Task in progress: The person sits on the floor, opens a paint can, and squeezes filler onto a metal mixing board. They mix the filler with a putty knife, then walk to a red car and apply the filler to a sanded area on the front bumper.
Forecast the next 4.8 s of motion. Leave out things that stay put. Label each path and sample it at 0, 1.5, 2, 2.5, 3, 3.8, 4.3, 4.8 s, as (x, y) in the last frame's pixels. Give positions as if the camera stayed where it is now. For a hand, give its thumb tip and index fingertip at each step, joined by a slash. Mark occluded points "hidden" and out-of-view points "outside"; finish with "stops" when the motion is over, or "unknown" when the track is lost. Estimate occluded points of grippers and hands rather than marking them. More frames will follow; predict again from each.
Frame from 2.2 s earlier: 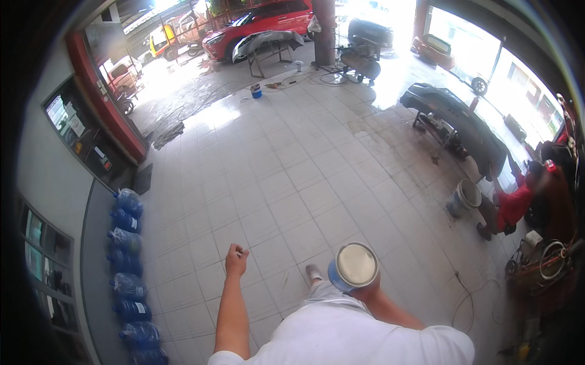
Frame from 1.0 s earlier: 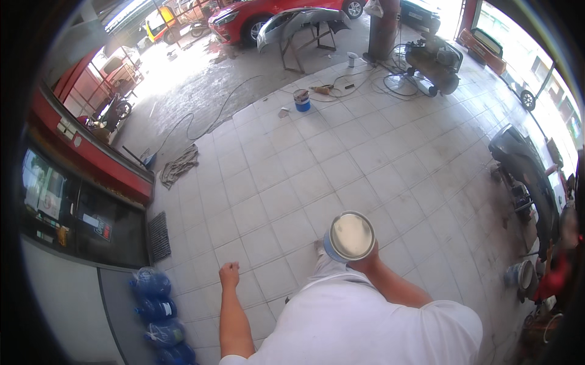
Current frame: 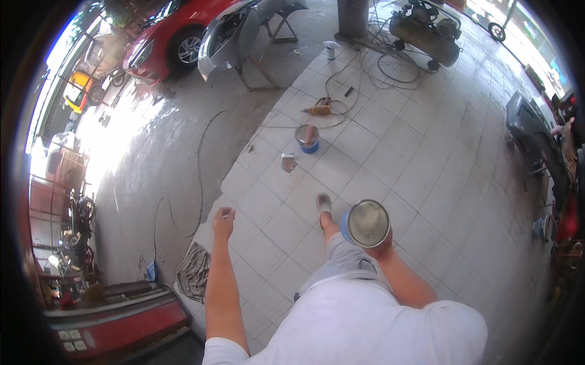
blue can of filler: (364, 224) (304, 136) (302, 138) (297, 135) stops
round metal can lid: (368, 224) (303, 133) (299, 135) (295, 132) stops
red tube: (309, 134) (304, 147) (278, 137) stops
small white tube: (288, 156) (288, 156) (288, 156) (288, 156) (288, 156) (287, 158) (273, 141) (269, 142)
orange-stained metal mixing plate: (289, 164) (289, 164) (289, 164) (289, 164) (289, 164) (288, 159) (270, 134) (259, 128)
left hand: (233, 210)/(230, 210) (300, 144)/(308, 139) (280, 136)/(279, 131) (289, 136)/(291, 132) (284, 167)/(285, 157) (285, 166)/(286, 164) (273, 145)/(272, 141) (272, 141)/(268, 146)
right hand: (383, 213)/(363, 206) (317, 143)/(317, 137) (316, 142)/(315, 138) (316, 143)/(315, 149) (286, 176)/(294, 183) (290, 162)/(294, 166) (274, 147)/(274, 147) (272, 153)/(276, 150)

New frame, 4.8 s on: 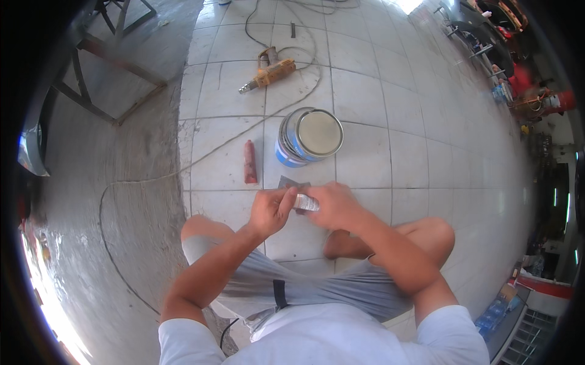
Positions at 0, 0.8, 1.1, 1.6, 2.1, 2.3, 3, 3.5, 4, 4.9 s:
small white tube: (306, 203) (318, 193) (323, 193) (297, 195) (269, 179) (266, 179) (272, 178) stops
small white tube cap: hidden hidden (280, 175) (271, 168) (264, 163) (264, 163) (264, 163) (264, 163) (264, 163) hidden
orange-stained metal mixing plate: (292, 186) (292, 186) (292, 186) (292, 186) (291, 168) (290, 164) (285, 198) (294, 189) (318, 203) (258, 229)
gray metal putty scraper: hidden hidden hidden hidden (309, 198) (307, 200) (299, 207) (301, 204) (311, 205) (267, 197)
left hand: (296, 190)/(282, 206) (286, 175)/(284, 180) (274, 172)/(283, 175) (270, 173)/(273, 175) (264, 186)/(261, 180) (260, 191)/(257, 184) (280, 197)/(274, 195) (257, 188)/(257, 189) (270, 193)/(268, 193) (218, 204)/(221, 200)
right hand: (302, 214)/(306, 200) (320, 198)/(322, 185) (314, 199)/(318, 184) (295, 193)/(298, 191) (279, 190)/(291, 179) (288, 203)/(305, 182) (304, 210)/(321, 205) (294, 216)/(314, 203) (304, 222)/(324, 200) (267, 198)/(271, 184)

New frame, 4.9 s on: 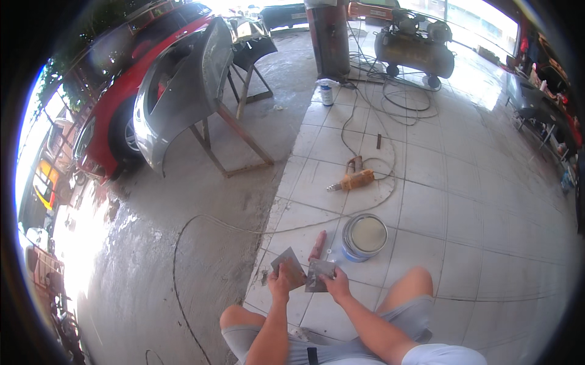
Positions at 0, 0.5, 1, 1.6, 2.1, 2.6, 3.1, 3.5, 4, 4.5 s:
orange-stained metal mixing plate: (290, 269) (253, 292) (226, 333) (186, 301) (219, 315) (234, 336) (202, 320) (184, 277) (206, 315) (208, 314)
gray metal putty scraper: (320, 276) (288, 259) (246, 282) (242, 280) (244, 260) (260, 264) (252, 279) (245, 291) (241, 235) (233, 259)
left hand: (281, 264)/(285, 264) (263, 278)/(248, 263) (252, 295)/(248, 288) (186, 292)/(193, 289) (268, 298)/(258, 280) (287, 311)/(282, 291) (253, 288)/(233, 271) (213, 264)/(204, 258) (256, 288)/(243, 274) (246, 287)/(233, 274)
right hand: (320, 277)/(328, 268) (283, 262)/(288, 245) (247, 279)/(249, 261) (258, 282)/(241, 282) (250, 246)/(233, 252) (262, 248)/(249, 253) (253, 277)/(238, 264) (242, 274)/(234, 269) (250, 220)/(231, 208) (247, 251)/(225, 242)

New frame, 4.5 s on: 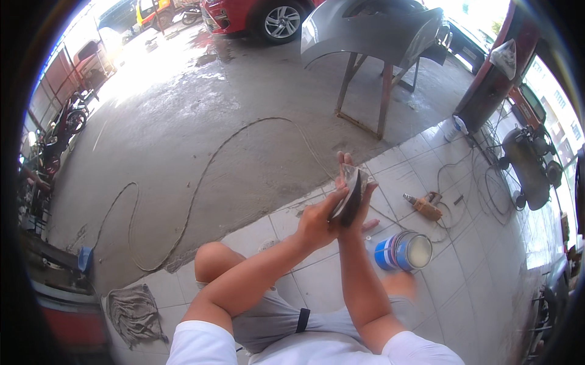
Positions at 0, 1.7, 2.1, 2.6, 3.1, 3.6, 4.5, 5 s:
round metal can lid: (420, 251) (420, 251) (420, 251) (420, 251) (420, 251) (420, 251) (422, 246) (453, 259)
orange-stained metal mixing plate: (347, 201) (331, 201) (332, 230) (347, 229) (363, 223) (378, 208) (390, 193) (395, 196)
gray metal putty scraper: (353, 177) (361, 204) (369, 210) (378, 216) (388, 217) (402, 222) (405, 217) (408, 222)
left hand: (338, 207)/(344, 188) (314, 188)/(307, 186) (354, 200)/(348, 200) (323, 170)/(314, 174) (205, 229)/(202, 230) (250, 183)/(268, 173) (397, 196)/(387, 202) (401, 196)/(390, 203)
right hand: (372, 182)/(348, 159) (345, 210)/(346, 210) (332, 230)/(331, 223) (380, 221)/(372, 226) (393, 223)/(383, 225) (390, 229)/(387, 218) (404, 248)/(426, 227) (456, 262)/(459, 254)

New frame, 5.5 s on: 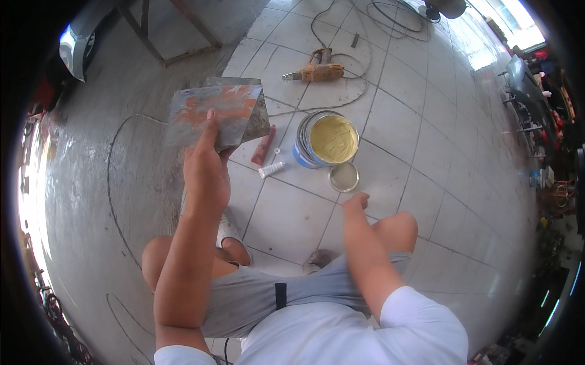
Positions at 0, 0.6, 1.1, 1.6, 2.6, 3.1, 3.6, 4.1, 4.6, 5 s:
orange-stained metal mixing plate: (214, 115) (203, 128) (192, 132) (217, 133) (299, 132) (293, 138) (328, 131) (316, 125) (297, 146) (309, 149)
gray metal putty scraper: (256, 117) (317, 112) (345, 135) (332, 138) (336, 129) (367, 121) (378, 142) (359, 134) (354, 123) (340, 133)
left hand: (207, 113)/(215, 114) (207, 131)/(213, 122) (196, 138)/(200, 136) (212, 141)/(215, 140) (285, 136)/(298, 129) (283, 135)/(289, 129) (311, 124)/(313, 119) (309, 128)/(303, 113) (283, 146)/(290, 136) (295, 149)/(304, 140)
right hand: (360, 188)/(354, 190) (323, 119)/(318, 112) (348, 139)/(351, 123) (337, 138)/(337, 124) (345, 132)/(335, 117) (372, 122)/(373, 107) (397, 160)/(387, 140) (380, 164)/(347, 146) (363, 136)/(352, 118) (342, 134)/(332, 123)

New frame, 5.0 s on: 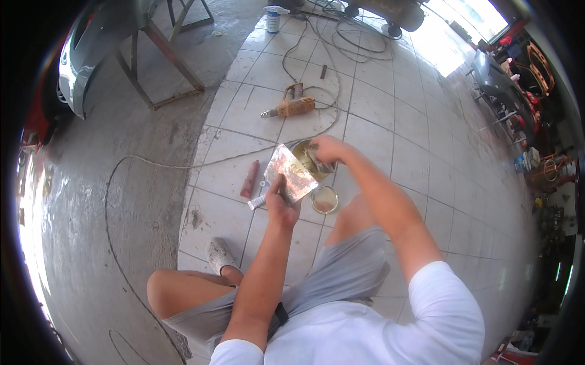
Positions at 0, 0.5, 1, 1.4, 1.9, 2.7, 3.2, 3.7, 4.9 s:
round metal can lid: (324, 200) (324, 200) (324, 200) (324, 200) (324, 200) (324, 200) (324, 200) (321, 197) (270, 165)
orange-stained metal mixing plate: (291, 174) (283, 173) (288, 157) (288, 159) (293, 159) (271, 114) (170, 126) (167, 140) (148, 165)
gray metal putty scraper: (317, 158) (343, 142) (321, 165) (329, 159) (346, 170) (306, 92) (196, 106) (189, 115) (168, 128)
left hand: (278, 175)/(286, 167) (273, 174)/(273, 170) (276, 156)/(273, 150) (277, 160)/(276, 150) (285, 159)/(281, 151) (245, 119)/(259, 114) (172, 152)/(153, 129) (153, 155)/(155, 139) (118, 178)/(130, 171)
right hand: (319, 158)/(309, 150) (349, 151)/(341, 135) (349, 187)/(329, 173) (353, 180)/(328, 162) (350, 188)/(348, 160) (332, 131)/(320, 112) (332, 211)/(336, 213) (335, 201)/(336, 201) (257, 214)/(259, 202)

